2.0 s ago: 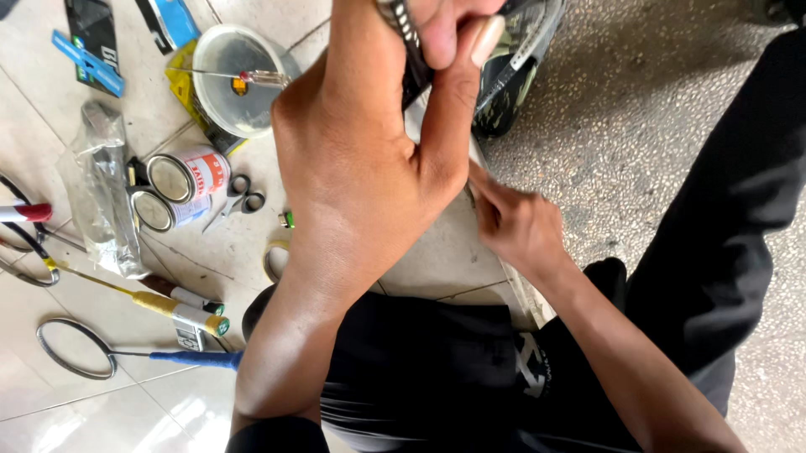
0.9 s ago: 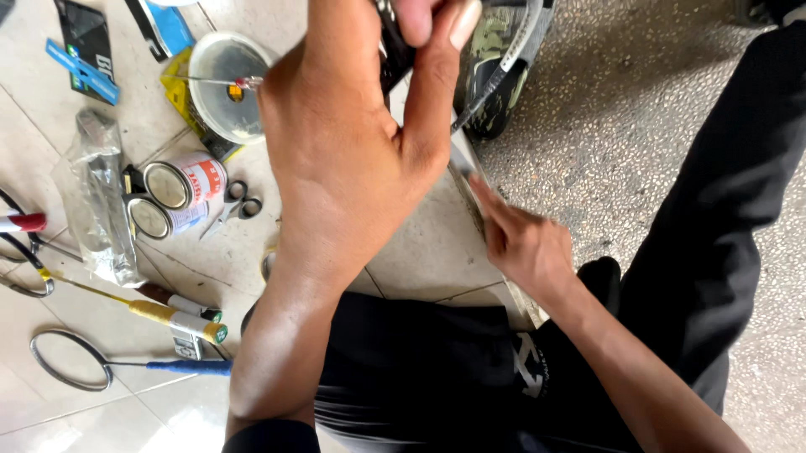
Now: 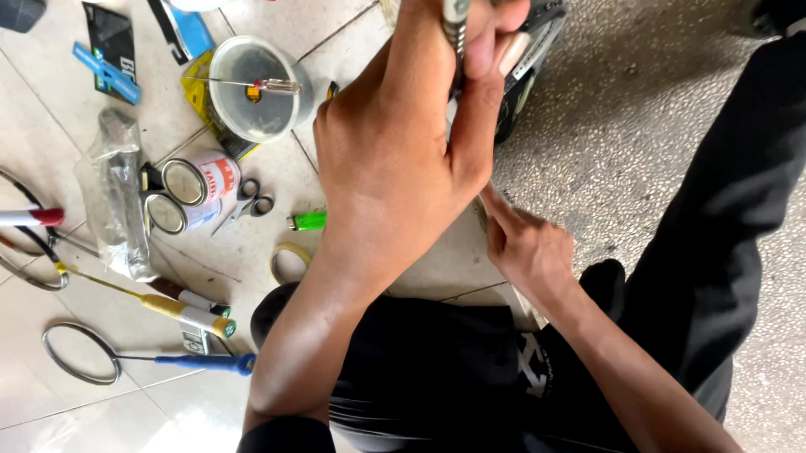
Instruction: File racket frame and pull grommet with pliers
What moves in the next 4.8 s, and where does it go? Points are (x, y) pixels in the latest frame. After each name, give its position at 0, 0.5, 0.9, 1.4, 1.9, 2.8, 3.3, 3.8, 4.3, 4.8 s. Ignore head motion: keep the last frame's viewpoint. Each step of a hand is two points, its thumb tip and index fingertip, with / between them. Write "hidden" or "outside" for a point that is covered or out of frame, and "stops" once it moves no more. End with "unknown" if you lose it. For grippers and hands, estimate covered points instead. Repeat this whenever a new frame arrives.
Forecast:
black and white badminton racket with gold shaft: (457, 50) (383, 35) (313, 2) outside (190, 15) (297, 239) (305, 212) (291, 178) (294, 163) (305, 145)
flat metal file with blue handle: (478, 179) (474, 166) (465, 144) (466, 166) (454, 133) (461, 168) (472, 171) (467, 151) (458, 156) (457, 145)
left hand: (479, 44)/(482, 53) (447, 18)/(407, 51) outside outside/(222, 13) outside (371, 192)/(325, 228) (382, 165)/(338, 201) (369, 137)/(329, 173) (360, 138)/(331, 162) (351, 130)/(323, 154)
right hand: (505, 213)/(482, 179) (507, 201)/(484, 170) (510, 183)/(486, 152) (510, 200)/(489, 172) (502, 167)/(479, 139) (494, 209)/(476, 175) (503, 222)/(490, 187) (510, 196)/(489, 160) (504, 202)/(485, 166) (490, 183)/(471, 153)

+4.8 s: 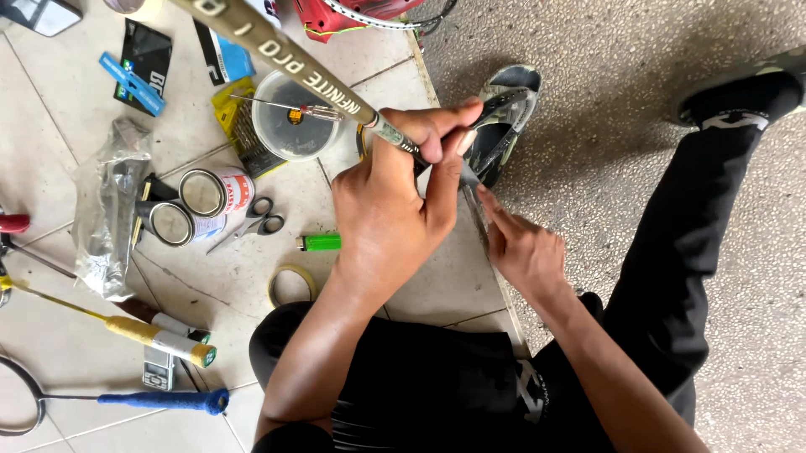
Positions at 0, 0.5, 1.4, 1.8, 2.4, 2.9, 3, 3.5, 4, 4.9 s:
black and white badminton racket with gold shaft: (405, 145) (364, 136) (323, 232) (330, 243) (350, 252) stops
flat metal file with blue handle: (471, 179) (480, 194) (563, 202) (599, 223) (679, 245) (677, 261) stops
left hand: (459, 133)/(439, 149) (420, 146)/(393, 156) (347, 207)/(347, 207) (344, 213)/(349, 217) (697, 432)/(744, 352) (631, 253)/(666, 194) (629, 230)/(650, 157) (640, 253)/(674, 194) (624, 228)/(662, 182) (578, 184)/(585, 112)
right hand: (499, 214)/(484, 186) (506, 240)/(495, 213) (565, 246)/(565, 234) (608, 249)/(583, 256) (710, 302)/(653, 293) (698, 306)/(671, 331) (699, 305)/(662, 318) (691, 303)/(661, 316) (694, 306)/(663, 323) (699, 305)/(667, 317)

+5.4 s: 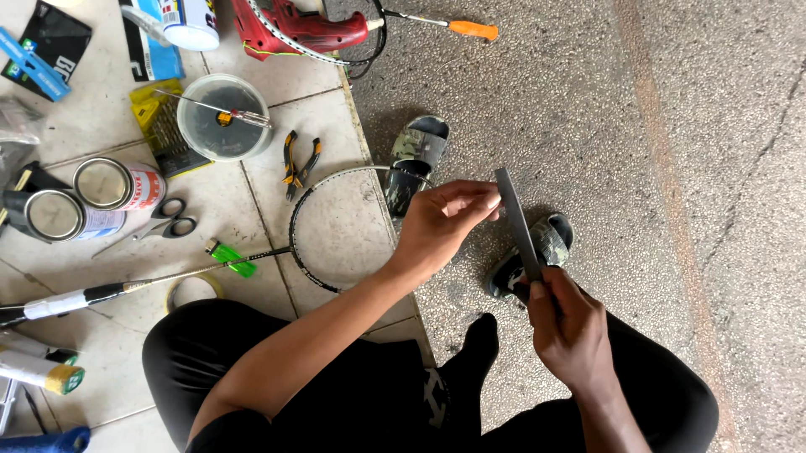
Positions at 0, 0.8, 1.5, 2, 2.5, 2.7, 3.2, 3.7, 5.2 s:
flat metal file with blue handle: (525, 245) (518, 247) (517, 250) (497, 254) (510, 246) (536, 227) (552, 213) (375, 216) (338, 206)
left hand: (495, 206)/(501, 193) (490, 199)/(492, 208) (516, 238)/(511, 195) (490, 198)/(482, 221) (520, 231)/(505, 221) (442, 152)/(463, 180) (417, 152)/(485, 134) (311, 85)/(305, 46) (497, 236)/(498, 185)
right hand: (533, 288)/(521, 287) (523, 291)/(507, 287) (527, 286)/(507, 284) (513, 291)/(491, 290) (525, 282)/(501, 282) (543, 273)/(533, 256) (542, 256)/(559, 239) (379, 248)/(387, 230) (579, 209)/(506, 174)

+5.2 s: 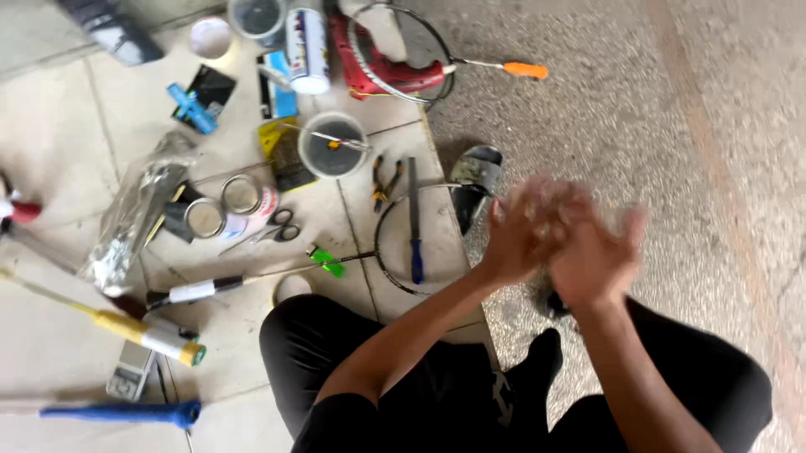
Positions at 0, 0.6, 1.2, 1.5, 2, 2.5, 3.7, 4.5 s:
black and white badminton racket with gold shaft: (353, 257) (353, 257) (353, 257) (353, 257) (353, 257) (348, 247) (732, 28) (700, 50)
flat metal file with blue handle: (414, 220) (414, 220) (414, 220) (414, 220) (520, 150) (504, 168) outside outside
left hand: (564, 235)/(562, 192) (500, 189)/(518, 173) (487, 162)/(505, 148) (354, 146)/(386, 169) (454, 191)/(473, 233) (518, 282)/(522, 264) (673, 331)/(674, 303) (686, 321)/(679, 324)
right hand: (639, 210)/(569, 183) (539, 230)/(545, 180) (483, 207)/(507, 167) (401, 248)/(431, 222) (499, 183)/(524, 184) (492, 208)/(506, 200) outside outside

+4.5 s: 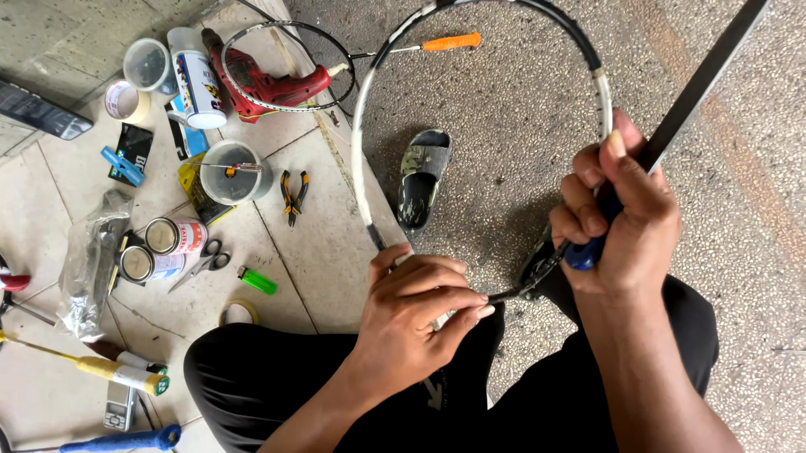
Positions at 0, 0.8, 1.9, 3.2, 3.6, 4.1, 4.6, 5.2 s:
black and white badminton racket with gold shaft: (472, 3) (505, 21) (497, 40) (357, 48) (326, 59) (259, 144) (159, 281) outside
flat metal file with blue handle: (661, 138) (626, 153) (623, 146) (423, 122) (420, 123) (310, 203) (286, 179) (139, 447)
left hand: (490, 303)/(483, 307) (497, 298)/(474, 278) (440, 257)/(437, 232) (232, 204)/(274, 186) (259, 217)/(291, 212) (257, 156)/(245, 131) (125, 298)/(153, 263) outside
right hand: (601, 150)/(610, 141) (598, 147)/(607, 142) (593, 149)/(599, 130) (405, 178)/(420, 140) (392, 169)/(391, 156) (276, 266)/(285, 234) (299, 257)/(309, 222) outside

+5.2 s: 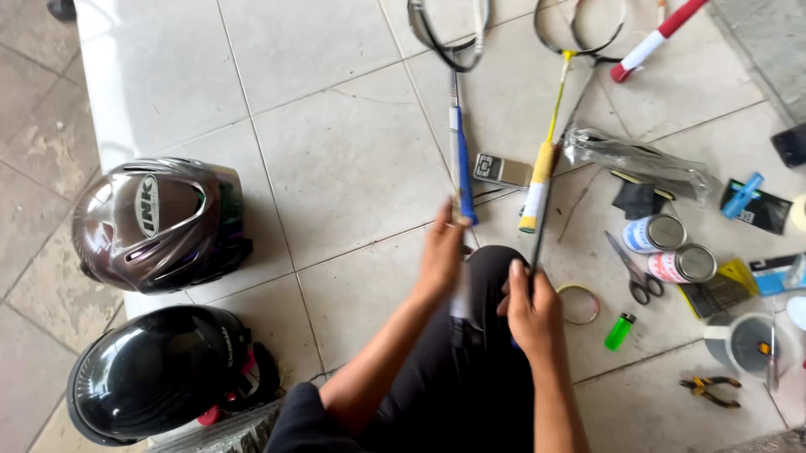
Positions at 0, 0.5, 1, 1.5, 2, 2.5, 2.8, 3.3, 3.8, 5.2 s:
black and white badminton racket with gold shaft: (456, 107) (375, 111) (379, 108) (395, 115) stops
flat metal file with blue handle: (538, 245) (444, 195) (437, 194) stops
badminton racket with blue grip: (455, 88) (455, 88) (476, 61) (495, 40) (738, 305) outside outside outside outside outside
left hand: (467, 219)/(455, 196) (394, 183)/(384, 170) (403, 182)/(388, 170) (464, 171)/(467, 156) (784, 387)/(774, 381) outside outside/(796, 420) outside outside outside
right hand: (517, 263)/(509, 290) (436, 212)/(447, 192) (468, 193)/(485, 171) (487, 202)/(503, 186) (804, 412)/outside outside outside outside outside outside

